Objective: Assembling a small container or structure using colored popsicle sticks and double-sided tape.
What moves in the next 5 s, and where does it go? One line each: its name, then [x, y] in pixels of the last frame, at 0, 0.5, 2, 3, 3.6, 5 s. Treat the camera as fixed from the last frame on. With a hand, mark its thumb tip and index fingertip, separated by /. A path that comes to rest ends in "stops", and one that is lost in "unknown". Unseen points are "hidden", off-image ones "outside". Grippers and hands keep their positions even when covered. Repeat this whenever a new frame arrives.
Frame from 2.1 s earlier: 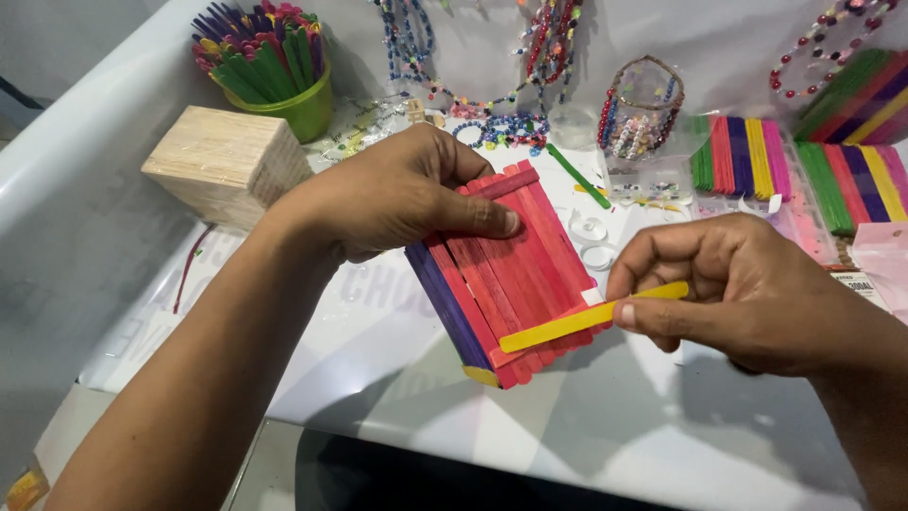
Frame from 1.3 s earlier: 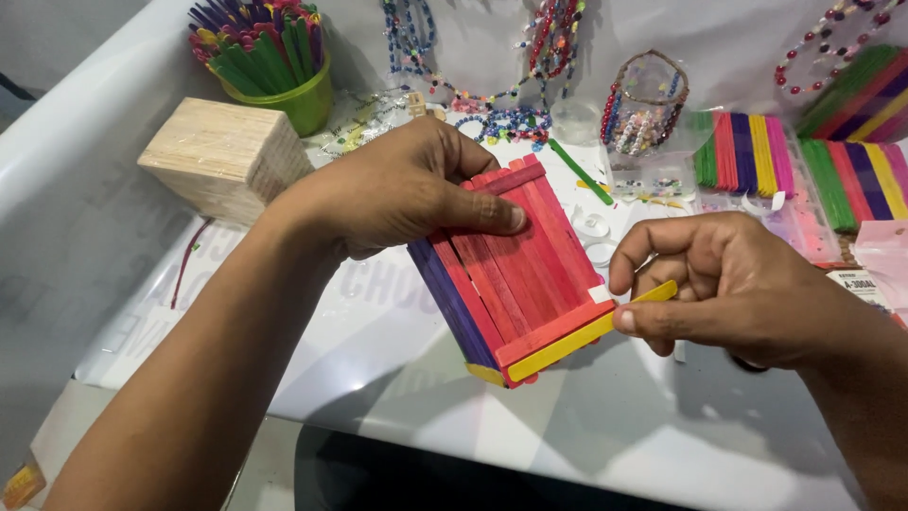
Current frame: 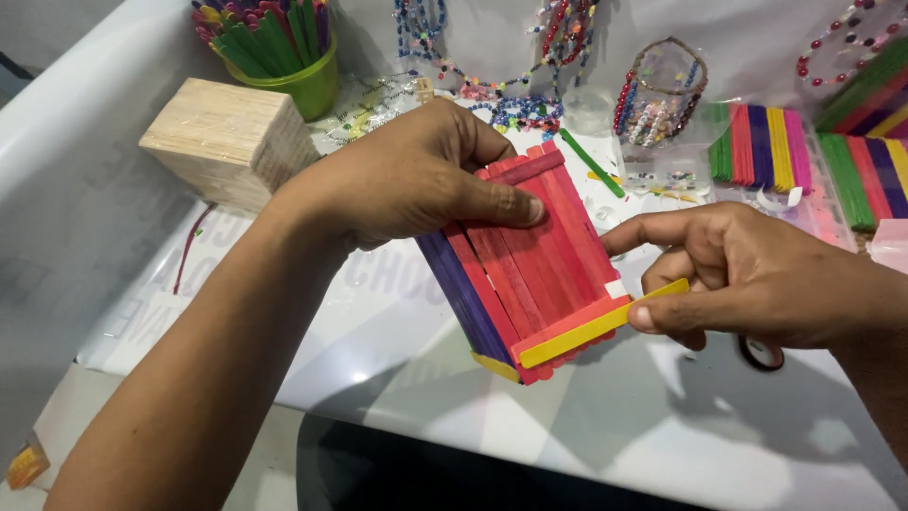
red and purple popsicle stick box: [522, 267] [520, 265] [530, 249] stops
left hand: [542, 215]/[531, 224] [539, 215]/[532, 222] [544, 203]/[543, 211] [542, 205]/[538, 211] [546, 206]/[539, 215] [546, 202]/[544, 210]
right hand: [629, 316]/[592, 263] [648, 302]/[654, 314] [622, 295]/[634, 301] [631, 296]/[636, 308] [623, 300]/[639, 303] [635, 291]/[641, 304]

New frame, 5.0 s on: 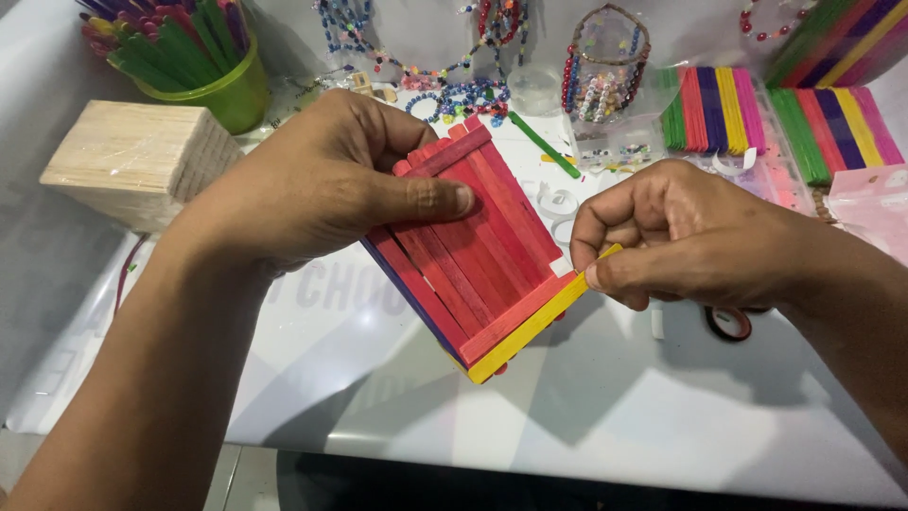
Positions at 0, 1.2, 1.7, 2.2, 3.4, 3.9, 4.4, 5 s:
red and purple popsicle stick box: [468, 253] [437, 193] [399, 202] stops
yellow popsicle stick: [546, 314] [612, 259] [621, 252] [610, 276] [604, 306] [618, 267] [648, 212] [632, 214]
black-handled scissors: [725, 321] [725, 321] [725, 321] [725, 321] [725, 321] [694, 265] [723, 244] [794, 244]
left hand: [472, 201]/[476, 208] [444, 160]/[387, 174] [459, 256]/[419, 282] [581, 362]/[534, 328] [607, 307]/[609, 307] [596, 287]/[605, 292] [628, 234]/[632, 235] [622, 233]/[622, 237]
right hand: [587, 280]/[595, 293] [661, 239]/[660, 251] [666, 242]/[663, 246] [654, 265]/[656, 273] [748, 176]/[743, 159] [726, 326]/[733, 286] [762, 281]/[761, 270] [839, 324]/[760, 254]

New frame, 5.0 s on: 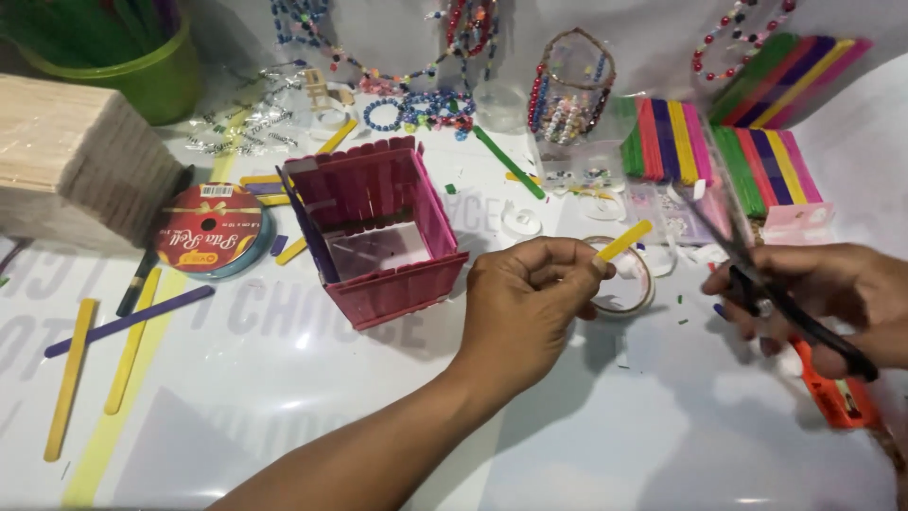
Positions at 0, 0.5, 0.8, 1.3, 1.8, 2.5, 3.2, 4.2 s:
yellow popsicle stick: [616, 247] [595, 252] [607, 256] [623, 257] [624, 256] [598, 255] [615, 263] [571, 233]
black-handled scissors: [766, 284] [631, 280] [637, 288] [643, 298] [642, 296] [661, 256] [657, 261] [635, 239]
left hand: [606, 267]/[604, 270] [591, 264]/[600, 263] [597, 261]/[604, 276] [601, 271]/[603, 282] [609, 276]/[607, 281] [589, 257]/[606, 240] [611, 268]/[613, 260] [560, 246]/[576, 262]
right hand: [796, 358]/[717, 286] [637, 371]/[634, 282] [642, 377]/[638, 302] [647, 397]/[673, 332] [642, 386]/[654, 328] [672, 322]/[714, 273] [663, 321]/[664, 247] [639, 322]/[628, 277]

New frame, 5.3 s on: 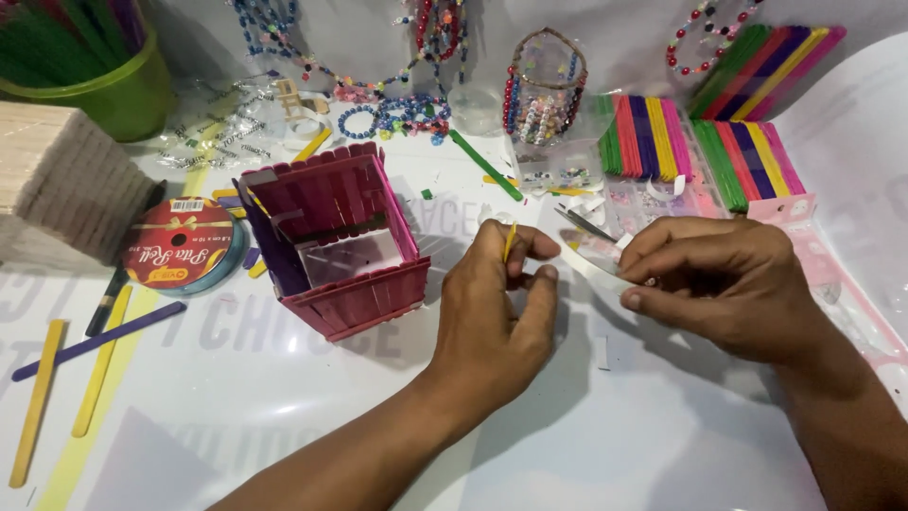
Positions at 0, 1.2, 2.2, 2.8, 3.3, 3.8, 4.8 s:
yellow popsicle stick: [509, 244] [527, 252] [564, 262] [589, 302] [594, 315] [591, 310] [603, 298]
roll of double-sided tape: [613, 273] [620, 293] [630, 344] [657, 368] [667, 371] [659, 374] [670, 323]
left hand: [540, 272]/[523, 274] [566, 281]/[534, 280] [580, 274]/[587, 239] [604, 321]/[615, 287] [606, 329]/[621, 292] [601, 324]/[618, 289] [593, 298]/[607, 285]
right hand: [624, 302]/[625, 286] [599, 294]/[587, 255] [604, 288]/[594, 297] [612, 310]/[605, 326] [606, 325]/[614, 351] [601, 317]/[610, 344] [608, 302]/[612, 320]

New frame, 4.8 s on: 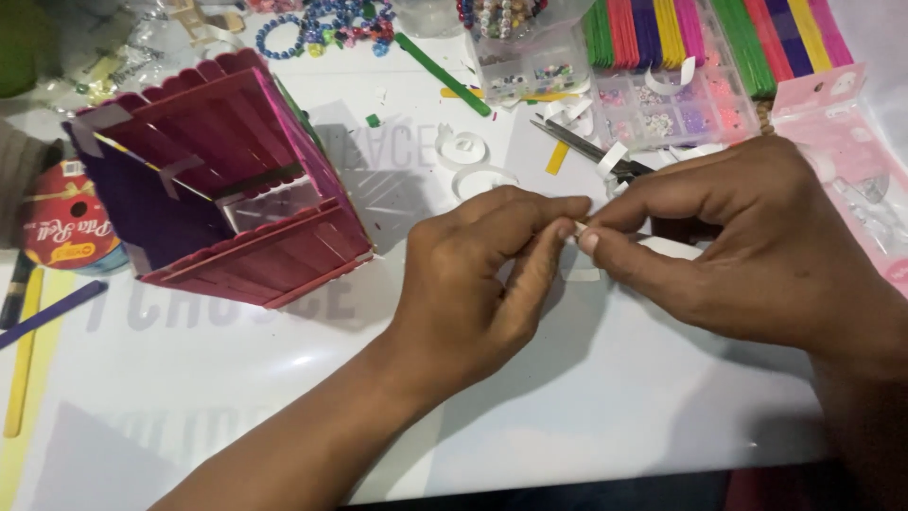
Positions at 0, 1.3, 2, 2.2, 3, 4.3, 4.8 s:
yellow popsicle stick: [579, 227] [586, 180] [577, 186] [575, 192] [587, 241] [516, 288] [544, 258]
black-handled scissors: [602, 155] [602, 155] [602, 155] [602, 155] [602, 155] [602, 155] [643, 176]
roll of double-sided tape: [664, 251] hidden hidden [686, 241] [667, 242] [536, 139] [517, 122]
left hand: [563, 229]/[582, 210] [505, 179]/[526, 171] [499, 177]/[532, 175] [509, 182]/[536, 174] [569, 241]/[565, 237] [555, 216]/[573, 166] [553, 219]/[564, 154]
right hand: [587, 231]/[593, 252] [618, 207]/[626, 207] [615, 203]/[612, 165] [633, 207]/[628, 187] [600, 272]/[573, 252] [608, 148]/[588, 35] [681, 217]/[670, 174]

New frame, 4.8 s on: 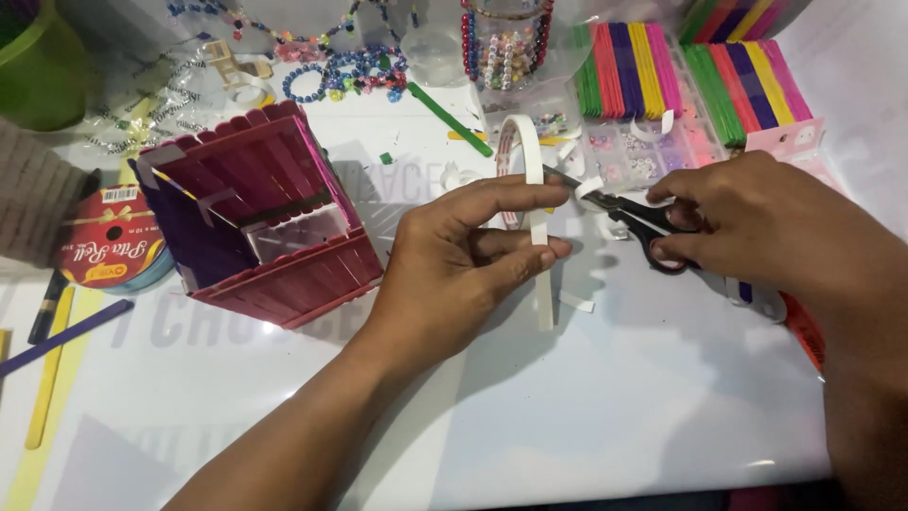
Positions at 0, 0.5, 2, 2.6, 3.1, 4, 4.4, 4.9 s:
yellow popsicle stick: [543, 288] [532, 299] [517, 290] [530, 313] [533, 306] [536, 317] [533, 322] [536, 327]
black-handled scissors: [631, 216] [676, 232] [777, 229] [698, 274] [735, 272] [688, 275] [683, 281] [679, 284]
roll of double-sided tape: [519, 170] [533, 171] [507, 156] [536, 195] [534, 151] [548, 169] [547, 173] [550, 176]
left hand: [551, 254]/[560, 198] [549, 266]/[566, 206] [528, 253]/[551, 185] [533, 283]/[572, 210] [541, 273]/[572, 201] [546, 294]/[582, 218] [546, 296]/[581, 225] [563, 305]/[587, 228]
right hand: [666, 253]/[655, 214] [714, 255]/[677, 243] [838, 310]/[730, 220] [760, 347]/[679, 282] [803, 292]/[724, 281] [754, 349]/[671, 280] [748, 354]/[666, 285] [744, 354]/[666, 295]

